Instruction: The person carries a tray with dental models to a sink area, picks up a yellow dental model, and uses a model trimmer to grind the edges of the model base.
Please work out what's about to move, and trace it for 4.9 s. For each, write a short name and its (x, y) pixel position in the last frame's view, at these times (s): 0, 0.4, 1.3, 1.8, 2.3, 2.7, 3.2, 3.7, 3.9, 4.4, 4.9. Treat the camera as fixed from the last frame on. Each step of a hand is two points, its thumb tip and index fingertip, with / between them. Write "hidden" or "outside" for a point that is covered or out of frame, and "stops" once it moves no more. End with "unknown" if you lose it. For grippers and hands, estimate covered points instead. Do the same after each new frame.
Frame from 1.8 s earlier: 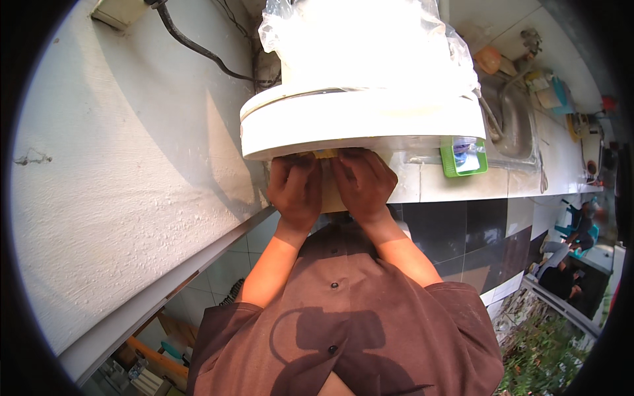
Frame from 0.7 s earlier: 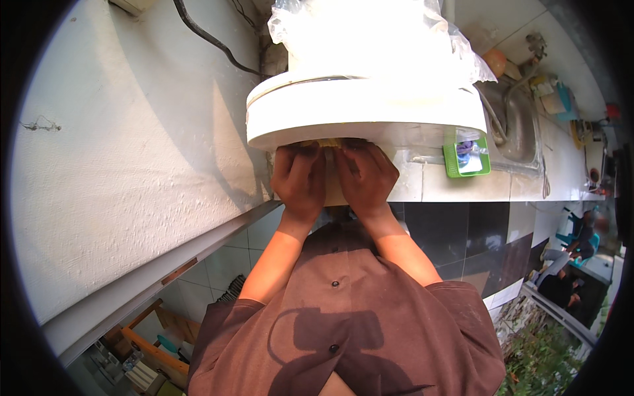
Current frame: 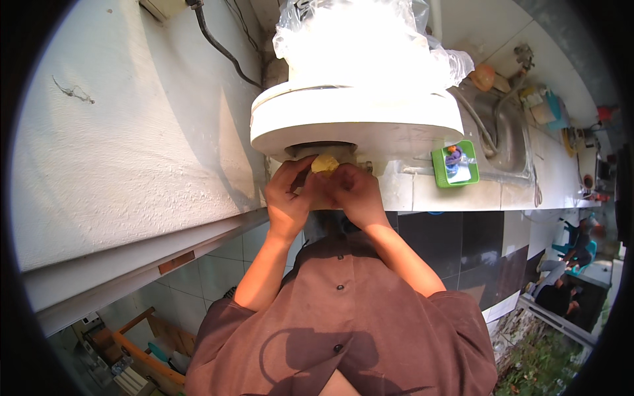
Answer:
yellow dental model: (324, 164) (323, 164) (323, 150) stops
left hand: (318, 176)/(313, 157) (319, 173)/(310, 161) (314, 163)/(309, 161) (310, 158)/(304, 156) stops
right hand: (322, 182)/(330, 178) (333, 170)/(342, 157) (335, 155)/(346, 167) (331, 152)/(339, 161) stops

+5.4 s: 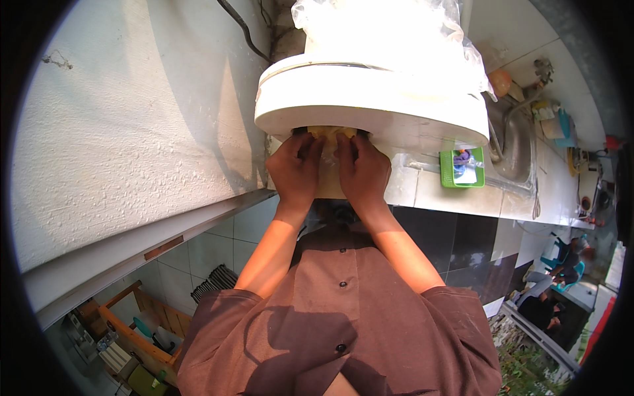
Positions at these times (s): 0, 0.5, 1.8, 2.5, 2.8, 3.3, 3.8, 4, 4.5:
yellow dental model: (332, 132) (332, 132) (332, 130) (332, 153) (332, 159) (328, 176) (325, 171) (330, 166) (324, 165)
left hand: (320, 141)/(312, 139) (319, 140)/(313, 138) (319, 138)/(312, 135) (314, 162)/(307, 150) (315, 166)/(309, 158) (316, 183)/(314, 155) (311, 180)/(312, 156) (316, 173)/(316, 141) (324, 189)/(321, 142)
right hand: (342, 139)/(348, 148) (342, 138)/(348, 150) (341, 138)/(346, 150) (338, 164)/(346, 152) (339, 166)/(347, 151) (349, 174)/(342, 163) (339, 190)/(338, 167) (337, 182)/(334, 172) (336, 181)/(337, 164)

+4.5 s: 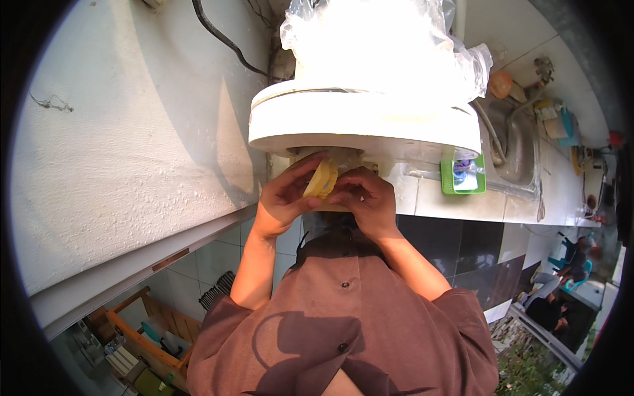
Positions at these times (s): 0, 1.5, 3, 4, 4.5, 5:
yellow dental model: (321, 179) (330, 156) (322, 152) (321, 150) stops
left hand: (320, 203)/(317, 157) (314, 162)/(306, 154) (318, 159)/(311, 160) (316, 158)/(311, 158) stops
right hand: (333, 194)/(334, 178) (339, 175)/(338, 167) (331, 150)/(331, 169) (332, 146)/(325, 171) stops

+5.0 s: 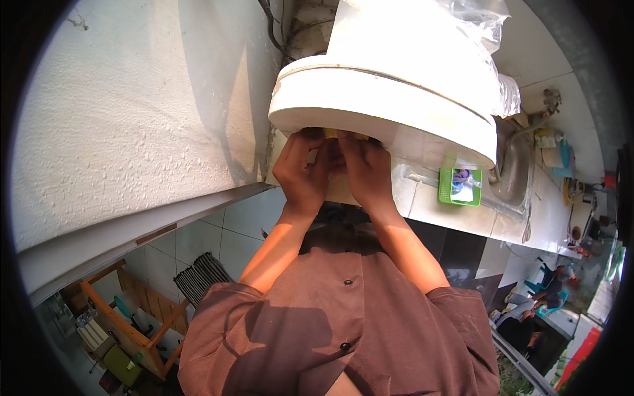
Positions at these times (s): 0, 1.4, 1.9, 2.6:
yellow dental model: (333, 134) (336, 170) (341, 151) (349, 139)
left hand: (325, 142)/(318, 141) (317, 171)/(310, 170) (326, 158)/(327, 152) (333, 142)/(334, 136)
right hand: (344, 131)/(331, 155) (347, 182)/(343, 167) (366, 155)/(344, 149) (371, 143)/(344, 140)

